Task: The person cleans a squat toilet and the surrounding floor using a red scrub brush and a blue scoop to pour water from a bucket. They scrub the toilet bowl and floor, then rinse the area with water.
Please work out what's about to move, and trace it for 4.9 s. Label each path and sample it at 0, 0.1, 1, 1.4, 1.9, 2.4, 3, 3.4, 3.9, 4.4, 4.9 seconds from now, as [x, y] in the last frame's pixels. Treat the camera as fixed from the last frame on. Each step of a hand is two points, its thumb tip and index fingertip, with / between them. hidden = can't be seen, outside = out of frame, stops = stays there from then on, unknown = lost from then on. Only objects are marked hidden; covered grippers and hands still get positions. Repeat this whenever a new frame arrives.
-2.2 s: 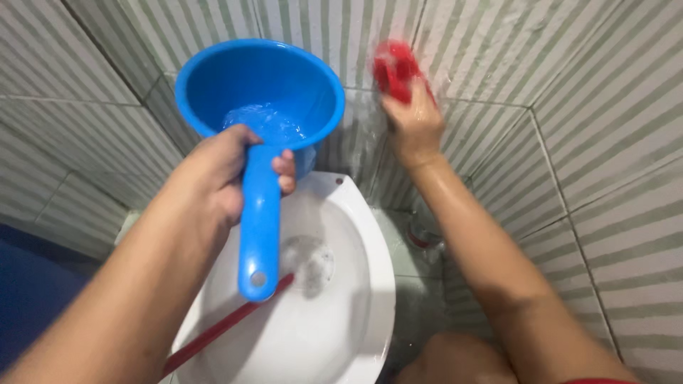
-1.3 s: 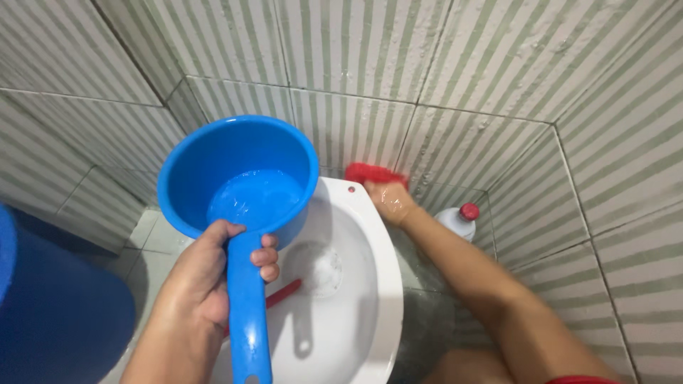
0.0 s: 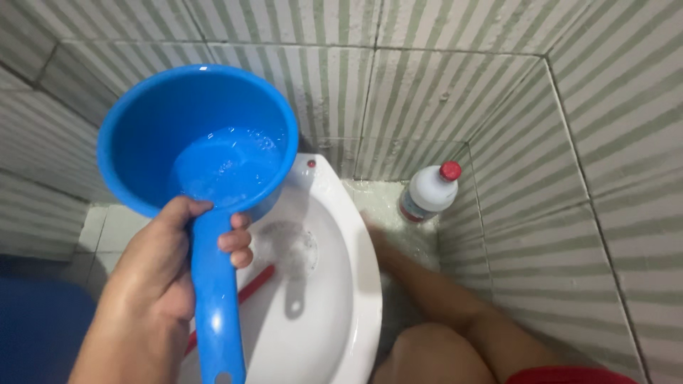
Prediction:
blue plastic water scoop: [203, 171] [203, 170] [223, 171] [217, 168] [241, 157] [240, 156] [242, 156] [258, 158] [282, 162] [283, 200] [341, 210]
red hand scrub brush: [377, 185] [378, 187] [400, 267] [418, 236] hidden hidden [433, 197] [417, 195] [459, 227] [466, 249] [472, 270]
white bottle with red cap: [429, 192] [429, 192] [429, 192] [416, 179] [409, 158] stops
left hand: [212, 204]/[233, 194] [207, 209]/[230, 198] [227, 205]/[250, 199] [223, 205]/[246, 194] [248, 194]/[267, 185] [247, 193]/[266, 190] [248, 203]/[274, 205] [265, 211]/[296, 219] [272, 207]/[297, 211] [273, 240]/[302, 241] [336, 250]/[358, 246]
right hand: [379, 217]/[376, 202] [385, 205]/[382, 188] [386, 281]/[374, 256] [408, 232]/[426, 192] [359, 237]/[373, 221] [391, 223]/[396, 211] [428, 232]/[431, 189] [406, 220]/[415, 197] [435, 236]/[445, 217] [401, 300]/[408, 281] [387, 321]/[405, 310]

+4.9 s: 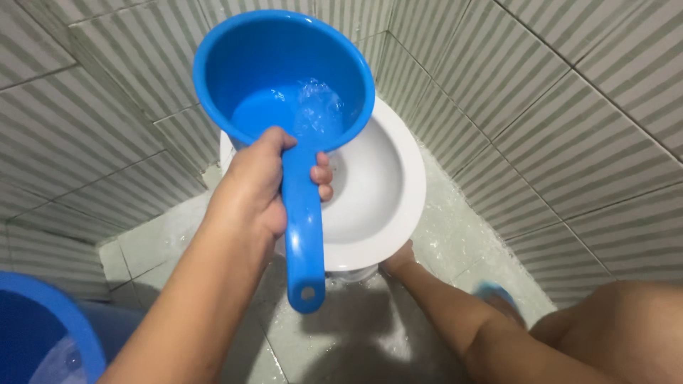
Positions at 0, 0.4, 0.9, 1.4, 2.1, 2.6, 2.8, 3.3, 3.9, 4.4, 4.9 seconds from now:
blue plastic water scoop: [288, 112] [229, 125] [234, 129] [221, 131] [212, 144] [206, 149] [206, 151] [217, 148] [242, 156] [249, 154] [276, 159]
red hand scrub brush: [422, 176] [432, 188] [421, 178] [434, 185] [423, 171] [445, 206] [434, 184] [418, 180] [435, 194] [459, 168] [479, 124]
left hand: [297, 141]/[313, 139] [239, 162]/[260, 164] [246, 165]/[262, 167] [218, 177]/[238, 165] [217, 187]/[235, 174] [219, 191]/[227, 180] [217, 193]/[228, 184] [227, 189]/[237, 179] [254, 187]/[269, 178] [261, 186]/[276, 185] [286, 186]/[297, 184]
right hand: [373, 242]/[385, 230] [419, 207]/[425, 184] [419, 199]/[413, 171] [424, 192]/[421, 185] [417, 181]/[410, 172] [439, 204]/[435, 208] [424, 181]/[423, 186] [408, 161]/[402, 177] [425, 189]/[431, 190] [438, 164]/[442, 152] [459, 122]/[463, 111]

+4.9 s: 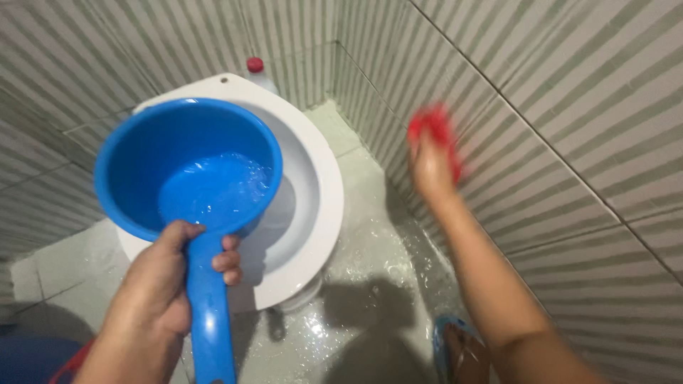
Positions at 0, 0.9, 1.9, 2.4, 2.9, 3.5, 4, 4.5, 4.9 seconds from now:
blue plastic water scoop: [192, 192] [154, 180] [173, 143] [174, 154] [154, 154] [185, 149] [201, 162] [188, 158] [255, 139]
red hand scrub brush: [435, 141] [406, 192] [409, 59] [381, 128] [377, 163] [400, 193] [432, 100] [488, 31] [431, 221]
left hand: [202, 225]/[221, 218] [196, 207]/[199, 200] [198, 193]/[177, 150] [199, 203]/[168, 165] [180, 205]/[152, 174] [207, 195]/[180, 162] [218, 202]/[192, 163] [218, 205]/[142, 158] [299, 209]/[229, 125]
right hand: [414, 139]/[419, 126] [382, 188]/[388, 191] [384, 63]/[389, 56] [362, 120]/[363, 108] [351, 153]/[353, 152] [380, 180]/[392, 165] [417, 104]/[422, 82] [467, 57]/[467, 55] [407, 211]/[412, 209]

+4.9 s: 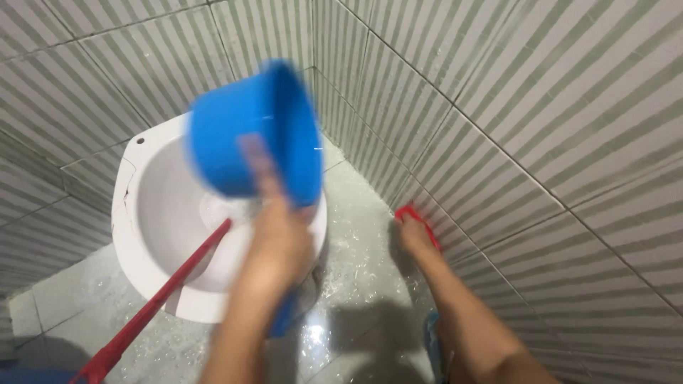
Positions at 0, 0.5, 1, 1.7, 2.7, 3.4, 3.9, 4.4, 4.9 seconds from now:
blue plastic water scoop: [261, 149] [306, 98] [252, 147] [240, 141] [237, 141] [237, 143] [237, 139] [232, 143] [234, 145]
red hand scrub brush: [417, 225] [427, 200] [445, 126] [448, 213] [547, 150] [408, 164] [430, 194] [459, 252] [419, 188]
left hand: [301, 208]/[240, 138] [356, 162]/[279, 86] [287, 206]/[200, 155] [278, 201]/[189, 151] [276, 202]/[195, 154] [277, 202]/[191, 154] [275, 200]/[192, 153] stops
right hand: [395, 217]/[399, 216] [403, 192]/[409, 171] [423, 141]/[427, 134] [432, 215]/[434, 206] [532, 174]/[522, 163] [385, 168]/[391, 167] [400, 195]/[407, 186] [426, 241]/[434, 237] [405, 180]/[408, 169]

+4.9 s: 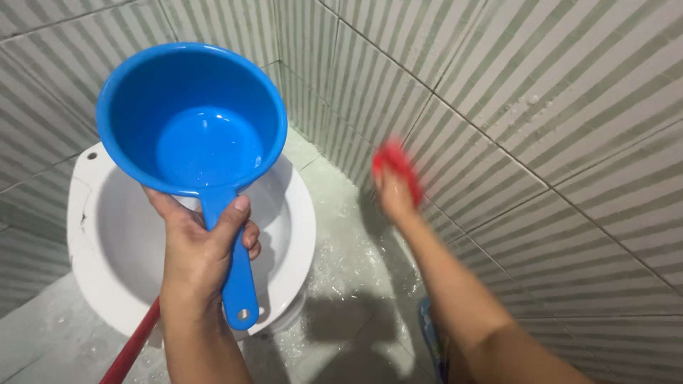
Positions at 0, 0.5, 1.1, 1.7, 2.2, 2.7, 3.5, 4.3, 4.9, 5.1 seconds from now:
blue plastic water scoop: [198, 145] [185, 144] [179, 145] [164, 150] [168, 147] [177, 138] [137, 151] outside outside outside
red hand scrub brush: [397, 173] [400, 101] [397, 223] [391, 210] [368, 184] [340, 232] [354, 204] [338, 268] [332, 234] [333, 312]
left hand: [247, 203]/[149, 162] [237, 201]/[143, 163] [235, 206]/[153, 168] [218, 215]/[136, 175] [222, 214]/[141, 176] [231, 202]/[154, 167] [194, 203]/[92, 165] outside outside outside
right hand: [383, 166]/[384, 155] [381, 116]/[383, 100] [389, 212]/[386, 218] [377, 203]/[377, 206] [354, 179]/[355, 189] [319, 201]/[315, 204] [341, 185]/[344, 204] [330, 248]/[333, 269] [331, 261]/[332, 228] [338, 328]/[334, 307]

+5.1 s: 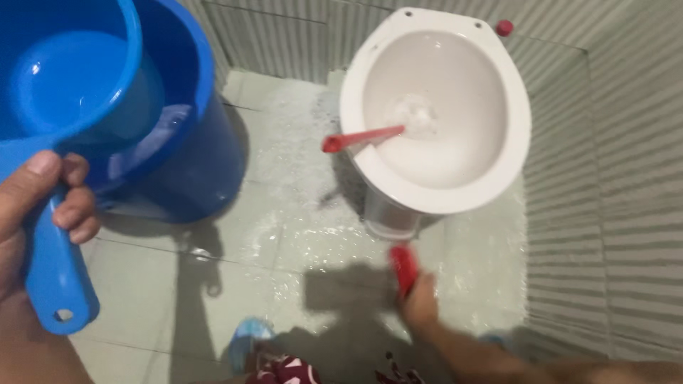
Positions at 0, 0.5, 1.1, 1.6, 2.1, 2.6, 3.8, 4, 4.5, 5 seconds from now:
blue plastic water scoop: [64, 101] [6, 102] outside [18, 79] [102, 118] [162, 119] [322, 12] [315, 16] outside [272, 35]
red hand scrub brush: [404, 271] [340, 231] [337, 207] stops
large blue bucket: [160, 144] [160, 144] [160, 144] [160, 144] [82, 97] [29, 77] [19, 71] stops
left hand: [56, 164]/[72, 157] [32, 165]/outside [28, 112]/outside [50, 117]/outside [122, 131]/[98, 96] [141, 111]/[131, 99] [288, 8]/[292, 10] [285, 26]/outside outside [256, 52]/[255, 45]
right hand: [403, 283]/[415, 268] [337, 243]/[347, 222] [298, 134]/[333, 110] [247, 93]/[288, 76] [156, 85]/[174, 58] [149, 69]/[169, 46] [404, 81]/[408, 96] [424, 86]/[420, 100] [458, 55]/[469, 52] [332, 136]/[332, 138]

